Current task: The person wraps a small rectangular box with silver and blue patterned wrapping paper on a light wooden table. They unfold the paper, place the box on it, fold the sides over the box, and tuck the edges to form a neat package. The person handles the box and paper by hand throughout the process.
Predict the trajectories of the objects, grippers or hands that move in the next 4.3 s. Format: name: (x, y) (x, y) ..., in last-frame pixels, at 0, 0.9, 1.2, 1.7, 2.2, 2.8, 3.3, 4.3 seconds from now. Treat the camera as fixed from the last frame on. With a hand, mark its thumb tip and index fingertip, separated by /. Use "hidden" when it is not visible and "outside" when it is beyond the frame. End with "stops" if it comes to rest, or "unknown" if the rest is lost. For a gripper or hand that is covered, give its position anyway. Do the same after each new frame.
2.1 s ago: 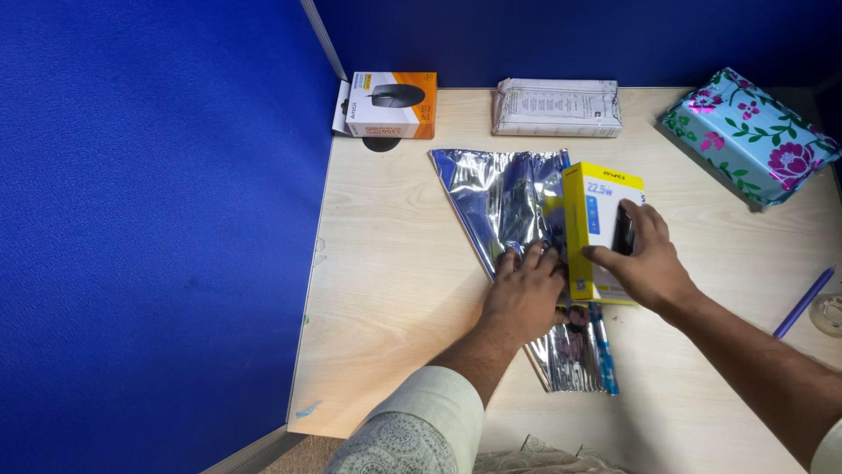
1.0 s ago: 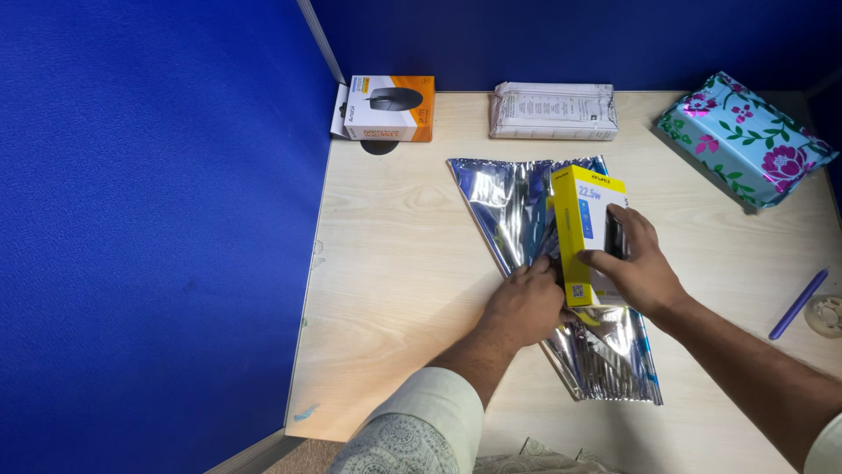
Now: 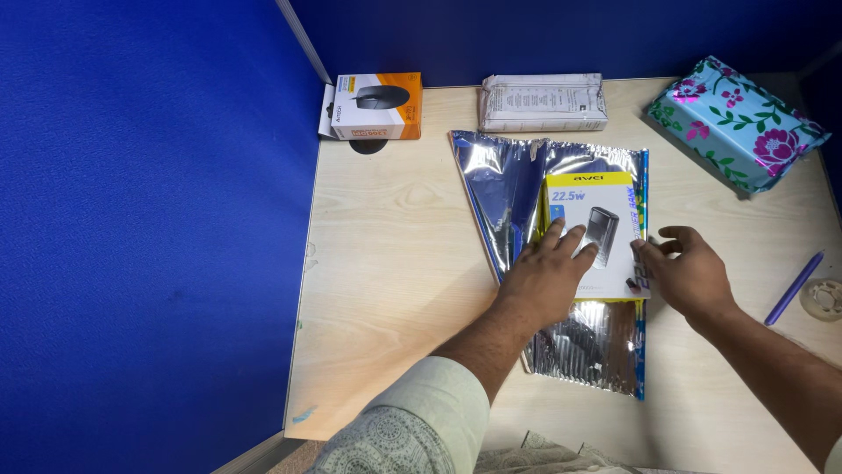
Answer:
yellow and white power bank box: (596, 237) (605, 232) (609, 231) stops
silver and blue patterned wrapping paper: (572, 259) (579, 255) (580, 260) (608, 264) stops
left hand: (565, 287)/(595, 242) (540, 309)/(556, 262) (552, 361)/(573, 329) (614, 384)/(622, 336) (586, 290)/(622, 265) stops
right hand: (641, 245)/(667, 237) (627, 252)/(652, 250) (633, 250)/(653, 253) (631, 257)/(655, 274) (656, 286)/(670, 261) (661, 292)/(673, 274) (673, 261)/(660, 255) (653, 236)/(648, 256)

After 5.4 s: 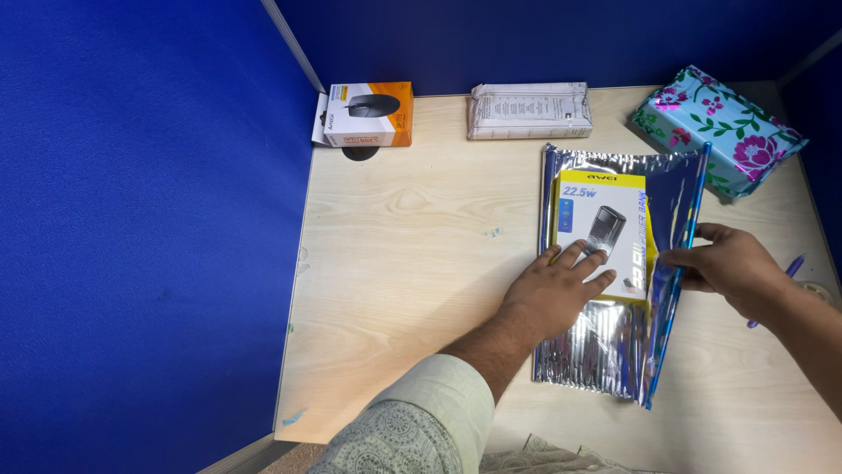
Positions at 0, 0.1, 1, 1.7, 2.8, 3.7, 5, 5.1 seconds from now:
yellow and white power bank box: (601, 236) (601, 236) (592, 235) (562, 251) stops
silver and blue patterned wrapping paper: (614, 270) (614, 270) (594, 270) (591, 267) (582, 270) (573, 274) (565, 273) (563, 276)
left hand: (581, 293)/(613, 270) (581, 292)/(614, 271) (583, 293)/(611, 270) (627, 282)/(614, 270) (571, 249)/(563, 253) (591, 300)/(569, 301) (538, 342)/(526, 349) (527, 340)/(516, 347)
right hand: (670, 256)/(689, 239) (680, 250)/(691, 235) (617, 267)/(654, 258) (643, 255)/(623, 247) (604, 268)/(609, 254) (597, 278)/(587, 208) (586, 282)/(580, 207) (587, 282)/(580, 208)

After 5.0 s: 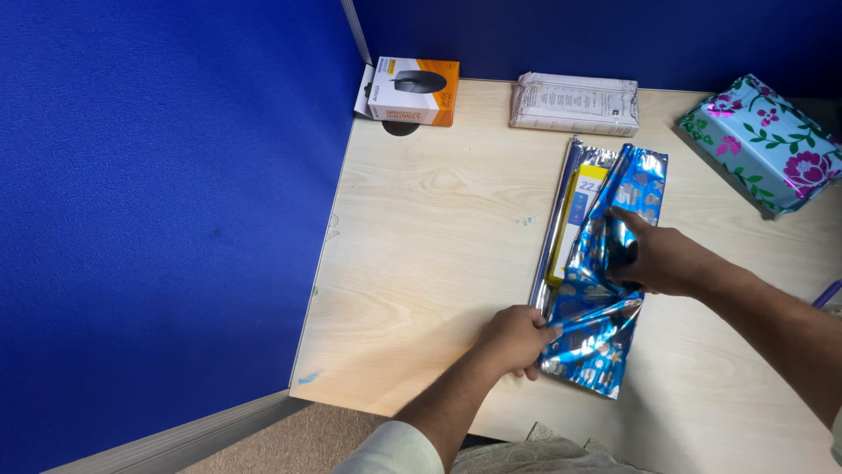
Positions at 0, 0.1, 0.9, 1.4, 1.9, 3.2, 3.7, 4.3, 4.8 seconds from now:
silver and blue patterned wrapping paper: (596, 266) (594, 269) (600, 276) (603, 286) (603, 288) (598, 285) (583, 285) (576, 287) (575, 289)
left hand: (558, 333)/(545, 339) (548, 330)/(535, 336) (609, 233)/(584, 224) (630, 230)/(604, 226) (606, 221)/(586, 221) (563, 316)/(551, 257) (540, 299)/(542, 249) (538, 274)/(532, 267) (547, 247)/(538, 246)
right hand: (613, 280)/(615, 206) (614, 280)/(616, 208) (617, 288)/(616, 217) (622, 299)/(624, 242) (622, 303)/(615, 227) (617, 307)/(567, 220) (599, 308)/(565, 219) stops

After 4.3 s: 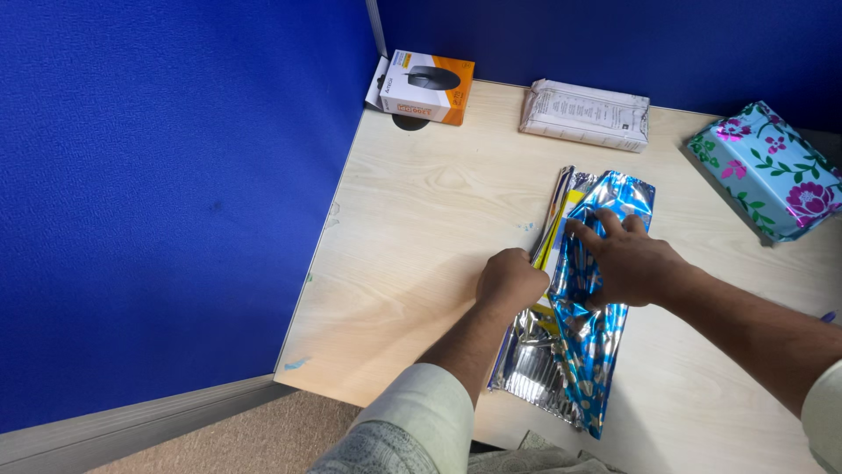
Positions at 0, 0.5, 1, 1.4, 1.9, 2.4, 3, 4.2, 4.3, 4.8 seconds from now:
silver and blue patterned wrapping paper: (574, 295) (572, 297) (582, 296) (584, 295) (576, 296) (578, 298) (581, 301) (589, 302) (594, 304) (598, 304)
left hand: (537, 278)/(531, 271) (548, 252)/(538, 251) (588, 242)/(576, 230) (617, 254)/(603, 258) (591, 261)/(595, 239) (599, 248)/(601, 253) (593, 239)/(598, 250) (591, 264)/(601, 249) (598, 263)/(603, 251) (596, 278)/(601, 251)
right hand: (591, 318)/(569, 223) (593, 319)/(569, 224) (596, 315)/(579, 240) (597, 314)/(594, 250) (606, 281)/(595, 247) (611, 278)/(600, 231) (590, 347)/(578, 312) (642, 279)/(631, 281) (636, 269)/(634, 272) (633, 266)/(628, 275)

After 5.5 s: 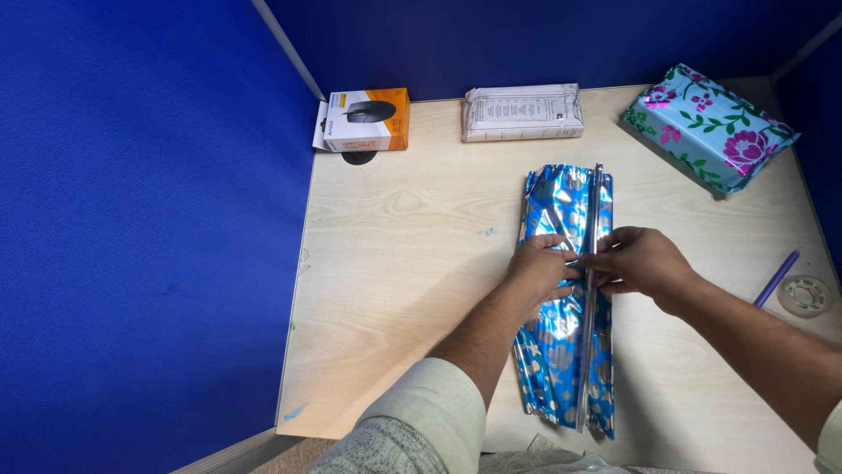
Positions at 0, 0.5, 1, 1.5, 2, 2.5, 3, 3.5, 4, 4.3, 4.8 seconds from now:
silver and blue patterned wrapping paper: (566, 291) (563, 292) (564, 294) (567, 294) (571, 293) (573, 295) (580, 289) (579, 289) (567, 284) (557, 272) (546, 245)
left hand: (561, 254)/(561, 237) (558, 260)/(558, 241) (583, 284)/(589, 264) (589, 295)/(589, 268) (598, 288)/(593, 267) (608, 300)/(594, 268) (583, 296)/(568, 257) (576, 271)/(516, 244) (544, 276)/(513, 261) (534, 254)/(519, 232) (546, 285)/(536, 222)
right hand: (587, 260)/(596, 254) (584, 272)/(592, 276) (592, 265)/(594, 271) (607, 273)/(602, 267) (602, 277)/(603, 274) (623, 282)/(614, 280) (646, 260)/(623, 275) (632, 249)/(612, 270) (613, 242)/(594, 259) (604, 232)/(588, 248) (604, 224)/(584, 234)

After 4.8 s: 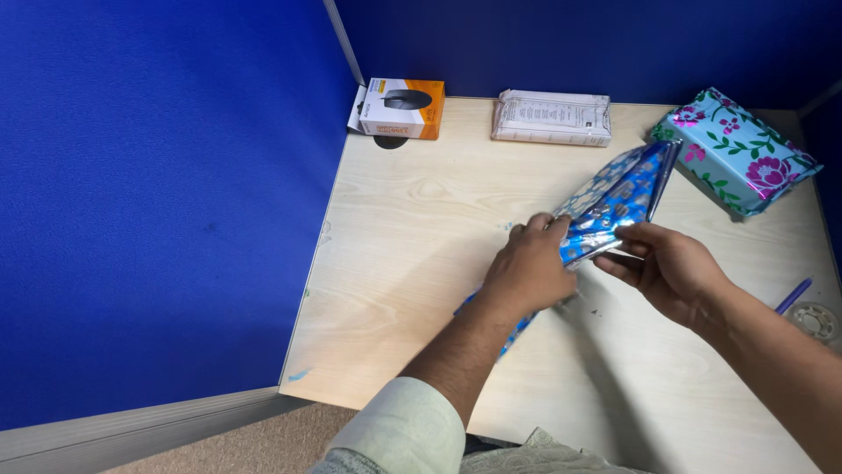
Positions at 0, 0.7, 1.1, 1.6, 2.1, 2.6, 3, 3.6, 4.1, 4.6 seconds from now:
silver and blue patterned wrapping paper: (572, 240) (556, 233) (568, 247) (571, 253) (574, 260) (582, 246) (583, 249) (569, 274) (563, 286) (559, 299)
left hand: (569, 277)/(565, 216) (538, 233)/(551, 208) (547, 244)/(566, 223) (541, 246)/(565, 230) (526, 242)/(539, 243) (523, 266)/(517, 264) (581, 247)/(580, 210) (567, 259)/(555, 233) (554, 265)/(537, 250) (550, 286)/(546, 270)
right hand: (632, 225)/(610, 234) (594, 248)/(596, 213) (599, 243)/(601, 183) (606, 252)/(597, 231) (607, 251)/(599, 238) (621, 247)/(608, 227) (622, 252)/(607, 229) (605, 251)/(588, 228) (593, 251)/(580, 234) (588, 261)/(579, 250)

